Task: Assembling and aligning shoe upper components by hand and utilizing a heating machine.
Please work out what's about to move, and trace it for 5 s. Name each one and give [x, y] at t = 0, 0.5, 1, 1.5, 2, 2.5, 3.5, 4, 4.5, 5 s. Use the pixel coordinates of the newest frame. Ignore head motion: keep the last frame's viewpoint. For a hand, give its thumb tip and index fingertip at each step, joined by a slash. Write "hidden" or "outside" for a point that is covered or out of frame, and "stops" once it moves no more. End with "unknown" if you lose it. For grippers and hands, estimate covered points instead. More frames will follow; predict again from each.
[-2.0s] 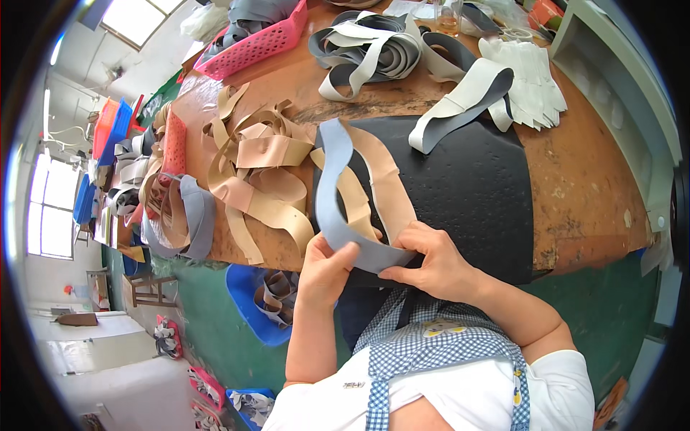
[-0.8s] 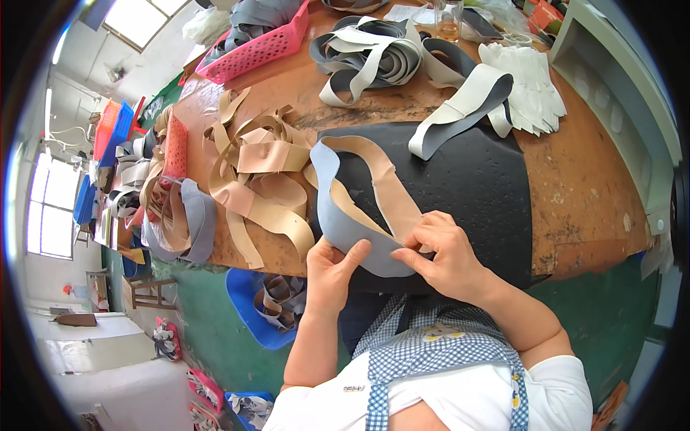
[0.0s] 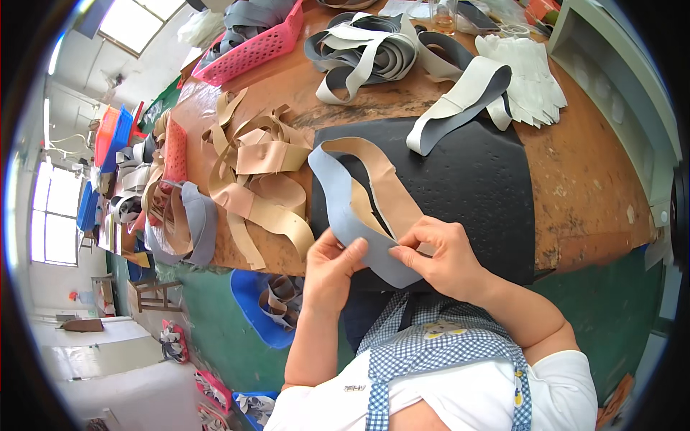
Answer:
left hand: [363, 242]/[361, 228] [360, 240]/[355, 226] [358, 240]/[356, 227] [357, 242]/[358, 231] [357, 244]/[354, 232] [360, 244]/[355, 231] [343, 243]/[337, 225] [342, 242]/[335, 223] [332, 232]/[331, 218] [345, 238]/[340, 223]
right hand: [395, 255]/[399, 253] [397, 257]/[401, 254] [396, 261]/[405, 261] [389, 261]/[390, 255] [383, 255]/[380, 246] [375, 251]/[376, 243] [363, 255]/[369, 251] [361, 249]/[368, 250] [369, 253]/[377, 254] [366, 238]/[378, 240]

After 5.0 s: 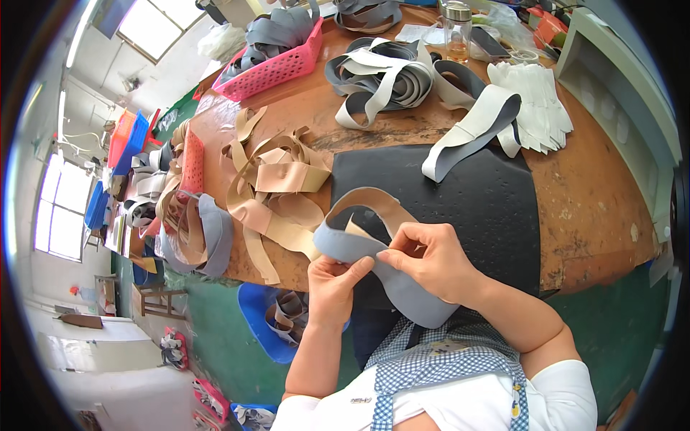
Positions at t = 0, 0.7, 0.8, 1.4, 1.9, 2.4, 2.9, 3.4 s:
light blue shoe upper loop with beige lining: [371, 248] [377, 251] [376, 255] [375, 256] [440, 157] [416, 266] [451, 253] [462, 230]
left hand: [364, 257]/[359, 242] [369, 255]/[364, 241] [355, 246]/[353, 239] [346, 231]/[340, 225] [393, 216]/[411, 193] [438, 289]/[453, 254] [406, 311]/[413, 284] [512, 254]/[513, 239]
right hand: [384, 258]/[395, 261] [384, 256]/[389, 249] [386, 262]/[391, 255] [381, 256]/[386, 251] [511, 148]/[510, 108] [479, 254]/[472, 240] [520, 240]/[519, 229] [531, 237]/[523, 218]

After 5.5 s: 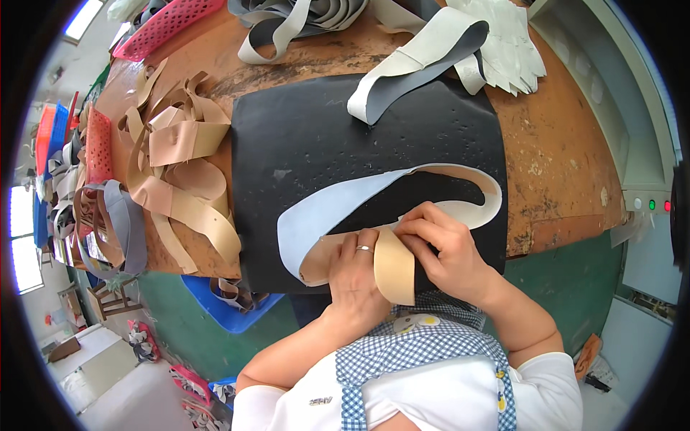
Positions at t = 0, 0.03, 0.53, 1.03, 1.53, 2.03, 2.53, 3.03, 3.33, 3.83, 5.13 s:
light blue shoe upper loop with beige lining: [358, 192] [358, 191] [361, 200] [376, 225] [377, 225] [378, 226] [377, 222] [380, 214] [382, 213] [385, 208] [422, 227]
left hand: [393, 260]/[390, 241] [390, 258]/[389, 241] [381, 276]/[384, 245] [376, 258]/[373, 244] [373, 266]/[391, 245] [374, 261]/[389, 241] [378, 266]/[402, 234] [379, 273]/[402, 237] [386, 273]/[408, 234] [389, 270]/[407, 232] [426, 264]/[447, 225]
right hand: [408, 241]/[402, 234] [408, 240]/[402, 233] [406, 244]/[402, 226] [413, 241]/[416, 234] [410, 242]/[417, 237] [410, 238]/[422, 237] [416, 236]/[427, 228] [418, 236]/[433, 232] [448, 227]/[454, 223] [449, 222]/[459, 222] [485, 222]/[493, 226]

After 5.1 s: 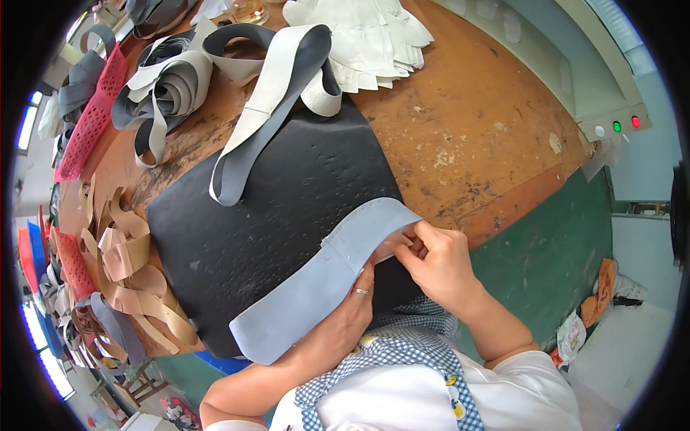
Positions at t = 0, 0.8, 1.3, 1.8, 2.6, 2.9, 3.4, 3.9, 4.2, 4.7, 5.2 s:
light blue shoe upper loop with beige lining: [329, 269] [315, 258] [314, 255] [295, 241] [254, 227] [323, 264] [281, 195] [321, 259] [327, 262] [332, 171] [343, 167]
left hand: [349, 299]/[356, 257] [363, 285]/[377, 241] [360, 283]/[381, 239] [374, 268]/[382, 228] [324, 313]/[316, 279] [319, 305]/[315, 280] [300, 287]/[295, 284] [301, 285]/[295, 281] [299, 288]/[297, 281] [346, 273]/[346, 251] [348, 237]/[339, 241]
right hand: [396, 241]/[409, 241] [400, 230]/[410, 235] [402, 227]/[413, 233] [372, 179]/[373, 154] [337, 245]/[306, 239] [377, 190]/[371, 155] [346, 289]/[325, 276] [334, 290]/[323, 283] [371, 220]/[374, 217] [427, 198]/[431, 190] [368, 245]/[369, 227]

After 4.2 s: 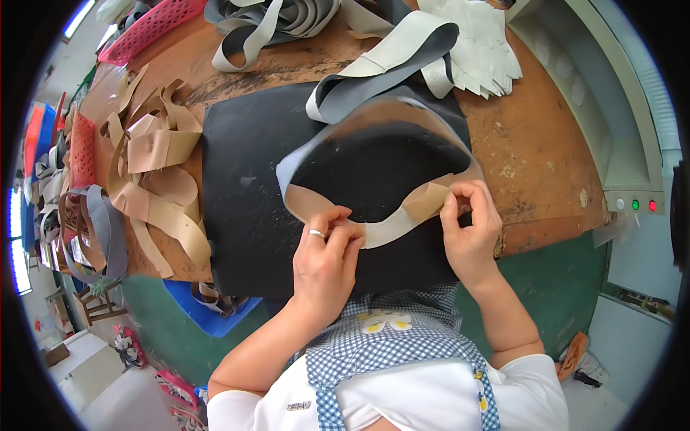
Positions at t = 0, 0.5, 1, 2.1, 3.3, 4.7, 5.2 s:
light blue shoe upper loop with beige lining: [394, 223] [425, 143] [433, 144] [445, 140] [430, 156] [424, 172] [421, 171]
left hand: [351, 242]/[355, 233] [403, 240]/[413, 219] [416, 208]/[407, 208] [424, 226]/[414, 227] [396, 222]/[382, 229] [374, 204]/[386, 230] [385, 224]/[374, 223]
right hand: [446, 198]/[450, 195] [492, 197]/[497, 191] [431, 221]/[442, 203] [440, 230]/[444, 197] [412, 259]/[422, 204] [427, 232]/[429, 212] [399, 253]/[413, 205]

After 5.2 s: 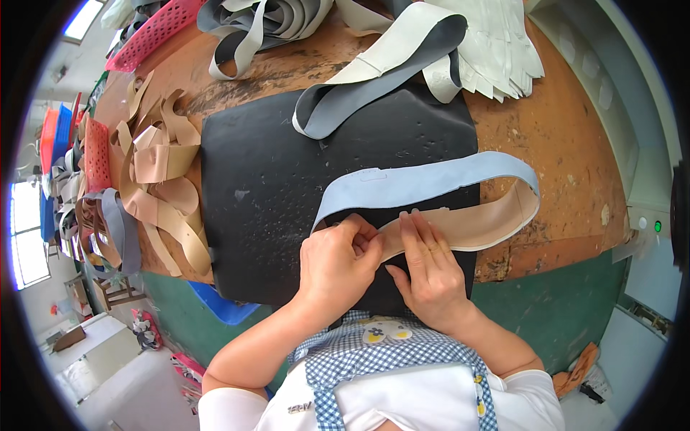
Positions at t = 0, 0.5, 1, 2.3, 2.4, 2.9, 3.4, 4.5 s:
light blue shoe upper loop with beige lining: [423, 184] [416, 202] [412, 212] [413, 220] [413, 221] [412, 222] [408, 178] [390, 179]
left hand: [379, 240]/[370, 237] [359, 256]/[351, 250] [345, 251]/[344, 255] [345, 256]/[338, 259] [344, 257]/[336, 259] [344, 264]/[338, 265] [330, 269]/[340, 250] [336, 275]/[344, 266]
right hand: [394, 268]/[409, 223] [386, 276]/[390, 236] [383, 287]/[382, 242] [370, 300]/[355, 252] [370, 302]/[353, 252] [377, 301]/[352, 250] [368, 275]/[361, 250] [386, 256]/[378, 250]

